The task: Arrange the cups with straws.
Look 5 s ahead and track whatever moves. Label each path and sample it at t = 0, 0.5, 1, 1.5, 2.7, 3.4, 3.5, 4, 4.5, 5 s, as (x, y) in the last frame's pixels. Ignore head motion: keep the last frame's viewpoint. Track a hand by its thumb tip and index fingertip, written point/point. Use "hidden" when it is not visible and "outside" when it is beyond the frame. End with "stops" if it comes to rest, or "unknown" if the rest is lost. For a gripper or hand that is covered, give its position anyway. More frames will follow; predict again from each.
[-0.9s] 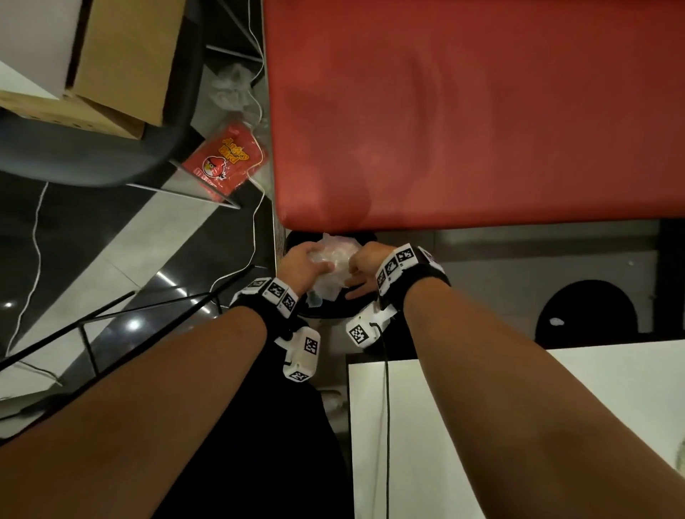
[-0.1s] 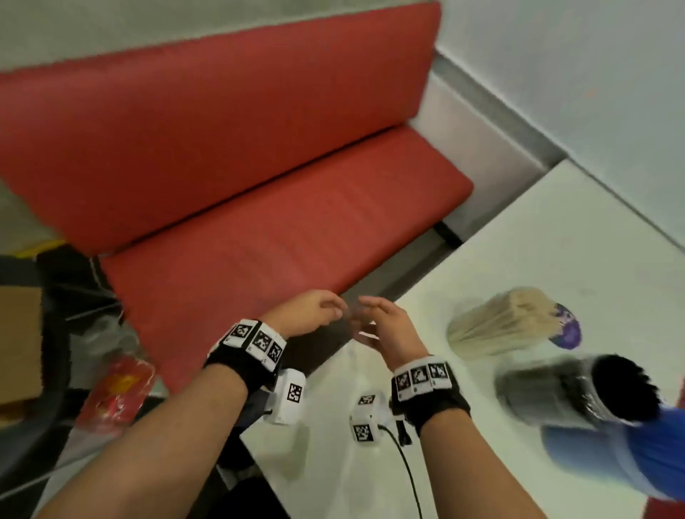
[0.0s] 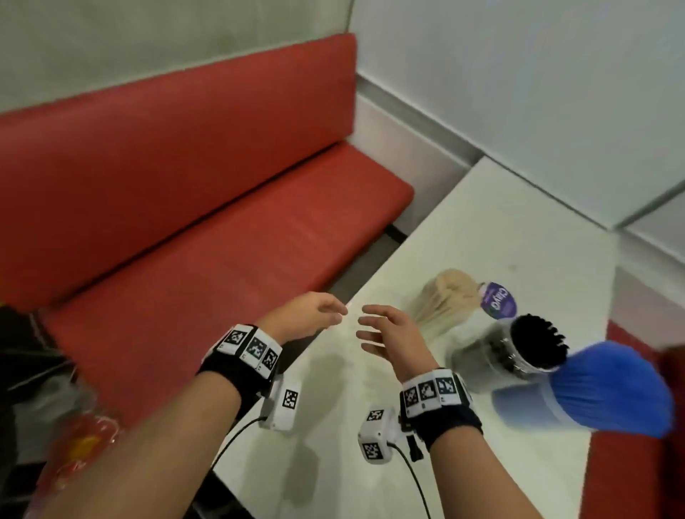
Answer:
clear cup of beige straws: (441, 303) (451, 310) (468, 286) (481, 274) stops
clear jar of black straws: (508, 353) (520, 356) (524, 313) (534, 303) (537, 305) stops
cup of blue straws: (586, 394) (586, 394) (586, 394) (586, 394) (576, 346) (585, 343) (593, 341) (597, 338) (605, 336) (616, 338)
left hand: (346, 316)/(351, 312) (479, 333)/(459, 261) (481, 284)/(468, 247) (486, 298)/(461, 268) (627, 391)/(601, 325) (618, 380)/(613, 324) (616, 379)/(596, 319) (619, 378)/(586, 311) (602, 368)/(584, 306) (562, 325)/(543, 299)
right hand: (373, 324)/(365, 315) (512, 368)/(550, 365) (518, 311)/(562, 320) (516, 328)/(544, 319) (606, 320)/(626, 307) (614, 327)/(634, 306) (641, 330)/(638, 306) (633, 330)/(650, 302) (619, 324)/(666, 310) (531, 274)/(547, 266)

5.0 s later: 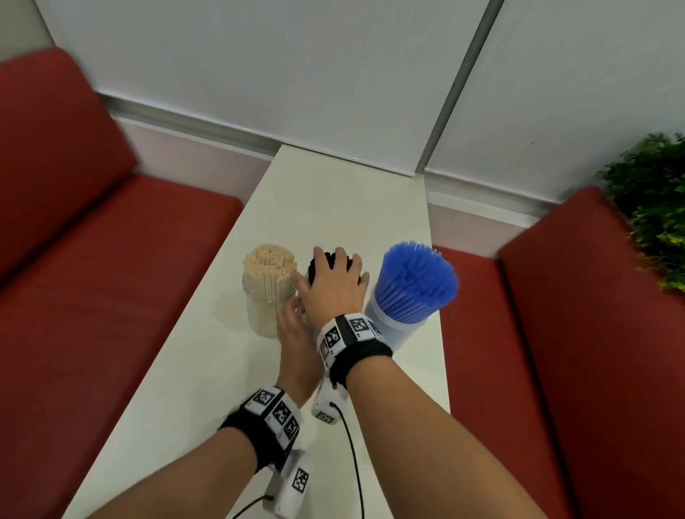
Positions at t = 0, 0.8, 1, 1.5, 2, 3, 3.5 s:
clear cup of beige straws: (269, 288) (269, 288) (269, 288) (269, 288) (266, 285) (268, 284) (283, 280)
clear jar of black straws: (327, 291) (337, 288) (339, 287) (344, 283) stops
left hand: (340, 317)/(321, 293) (355, 297)/(326, 264) (342, 292)/(325, 264) (278, 336)/(242, 309) (269, 268)/(270, 262) (288, 288)/(266, 252) (287, 296)/(267, 274)
right hand: (299, 271)/(318, 253) (319, 252)/(325, 226) (319, 270)/(332, 244) (280, 251)/(292, 212) (251, 255)/(254, 252) (251, 258)/(256, 230) (404, 334)/(417, 320)

